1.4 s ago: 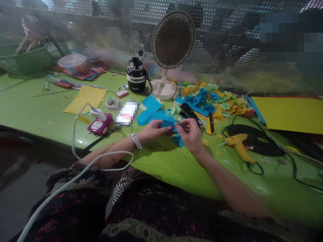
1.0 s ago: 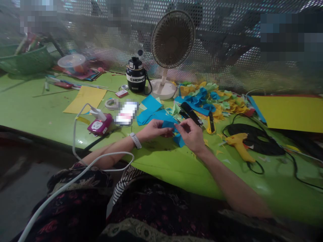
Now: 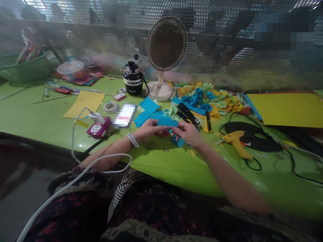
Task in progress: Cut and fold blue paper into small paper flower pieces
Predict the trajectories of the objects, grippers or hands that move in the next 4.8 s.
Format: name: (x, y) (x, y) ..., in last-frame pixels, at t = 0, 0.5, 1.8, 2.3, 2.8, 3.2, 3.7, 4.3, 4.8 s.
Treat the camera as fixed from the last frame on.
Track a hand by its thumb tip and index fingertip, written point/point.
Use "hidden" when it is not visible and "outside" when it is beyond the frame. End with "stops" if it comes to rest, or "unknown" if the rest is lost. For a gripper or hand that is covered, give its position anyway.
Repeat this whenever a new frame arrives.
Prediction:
blue paper piece trimmed to a rounded shape: (168, 122) (170, 124) (169, 127) (169, 125) (170, 125) (171, 126) (172, 132) (172, 130) (171, 133)
left hand: (170, 128)/(168, 130) (168, 124)/(161, 127) (168, 123)/(161, 129) (168, 124)/(167, 128) (170, 128)/(170, 132) (171, 128)/(170, 133) (172, 132)/(166, 137) (170, 131)/(170, 138) (170, 137)/(169, 143)
right hand: (168, 129)/(175, 132) (173, 125)/(179, 130) (173, 132)/(167, 132) (172, 127)/(174, 129) (172, 128)/(173, 131) (171, 129)/(174, 131) (171, 127)/(177, 134) (173, 125)/(178, 132) (171, 127)/(176, 134)

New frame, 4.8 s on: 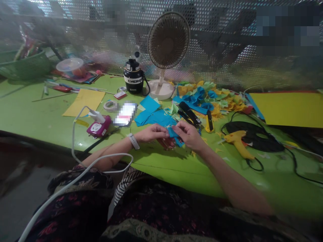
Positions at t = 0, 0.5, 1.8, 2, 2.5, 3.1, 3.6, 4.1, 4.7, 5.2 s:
blue paper piece trimmed to a rounded shape: (172, 132) (171, 133) (169, 123) (170, 123) (169, 122) (166, 116) stops
black-handled scissors: hidden hidden (186, 128) (187, 128) (191, 130) (184, 129) (180, 131) (180, 130) stops
left hand: (171, 137)/(170, 143) (174, 138)/(171, 143) (169, 123)/(164, 124) (168, 123)/(162, 122) (168, 120)/(162, 123) (165, 115)/(158, 117) (166, 115)/(158, 118) (166, 117)/(159, 118) stops
right hand: (172, 127)/(177, 133) (171, 128)/(177, 134) (190, 135)/(193, 130) (190, 135)/(192, 133) (196, 135)/(198, 134) (176, 132)/(183, 129) (172, 135)/(179, 132) stops

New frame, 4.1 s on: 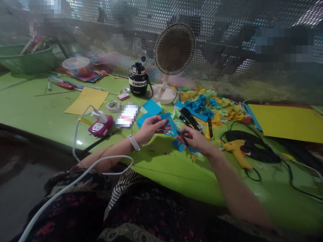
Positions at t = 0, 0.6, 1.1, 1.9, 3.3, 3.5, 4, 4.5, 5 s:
black-handled scissors: (181, 135) (180, 134) (180, 134) (181, 134) (182, 134) (186, 135) (186, 127) (185, 129) hidden
left hand: (169, 121)/(161, 122) (169, 121)/(161, 124) (169, 121)/(162, 124) (168, 120)/(165, 124) (166, 118)/(163, 121) (166, 118)/(163, 120) (165, 122)/(168, 117) (167, 122)/(164, 121) (172, 126)/(173, 119)
right hand: (173, 139)/(180, 137) (173, 137)/(182, 136) (173, 138)/(182, 137) (174, 137)/(182, 137) (175, 138)/(185, 138) (178, 134)/(186, 135) (184, 131)/(188, 131) (184, 133)/(189, 135) (177, 130)/(177, 133)

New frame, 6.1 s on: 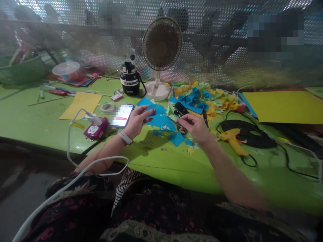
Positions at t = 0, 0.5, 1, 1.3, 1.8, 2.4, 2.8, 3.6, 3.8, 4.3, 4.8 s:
blue paper piece trimmed to a rounded shape: (156, 110) (150, 105) hidden hidden hidden hidden hidden hidden hidden hidden hidden
small folded blue paper piece: hidden hidden hidden hidden hidden (158, 117) (163, 124) (167, 125) stops
blue paper scrap: hidden hidden hidden (166, 134) (160, 142) stops
left hand: (153, 110)/(150, 107) (148, 104)/(144, 100) (156, 111)/(154, 107) (165, 131)/(162, 129) (162, 139)/(153, 139) (161, 126)/(159, 128) (159, 116)/(164, 118) (167, 129)/(167, 114) (167, 129)/(166, 113) (167, 128)/(166, 114) (167, 127)/(165, 110)
right hand: (176, 119)/(178, 124) (180, 121)/(181, 123) (190, 113)/(191, 116) (175, 117)/(177, 119) (144, 119)/(146, 117) (149, 108)/(148, 108) (170, 128)/(166, 127) (170, 128)/(172, 130) stops

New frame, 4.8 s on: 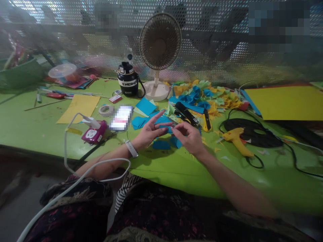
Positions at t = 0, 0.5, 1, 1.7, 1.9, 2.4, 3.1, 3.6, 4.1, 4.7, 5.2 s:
left hand: (168, 129)/(165, 111) (167, 128)/(163, 110) (167, 129)/(165, 117) (168, 131)/(166, 120) (168, 129)/(165, 120) (166, 131)/(164, 119) (166, 124)/(161, 129) (169, 131)/(164, 131) (169, 134)/(168, 133) (170, 134)/(168, 135) (170, 135)/(168, 137)
right hand: (172, 129)/(175, 131) (167, 132)/(171, 135) (169, 131)/(175, 135) (169, 133)/(173, 136) (171, 132)/(176, 136) (170, 132)/(175, 136) (173, 136)/(174, 132) (171, 136)/(169, 136) (171, 131)/(173, 133) (171, 131)/(173, 133) (172, 130)/(178, 134)

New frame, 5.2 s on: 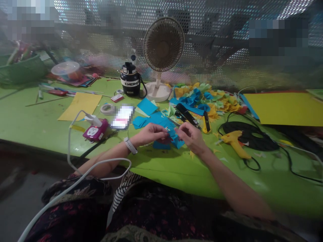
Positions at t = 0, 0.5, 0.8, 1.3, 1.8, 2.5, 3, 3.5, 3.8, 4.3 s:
black-handled scissors: hidden hidden hidden hidden (178, 125) (184, 128) (187, 130) (188, 130) (188, 129) (182, 132)
small folded blue paper piece: (172, 134) (173, 137) (171, 136) (171, 134) (169, 130) (168, 127) (168, 126) (166, 124) (166, 123) (164, 119)
left hand: (171, 135)/(169, 137) (173, 137)/(170, 141) (175, 139)/(170, 143) (174, 134)/(168, 138) (171, 130)/(166, 131) (169, 125)/(164, 127) (168, 125)/(164, 127) (166, 122)/(163, 123) (166, 121)/(162, 123) (165, 118)/(160, 120)
right hand: (172, 130)/(179, 135) (171, 131)/(177, 139) (171, 131)/(176, 139) (171, 130)/(177, 138) (178, 125)/(180, 131) (187, 134)/(189, 132) (192, 135)/(193, 132) (192, 135)/(192, 133) (190, 134)/(192, 133) (175, 135)/(182, 133)

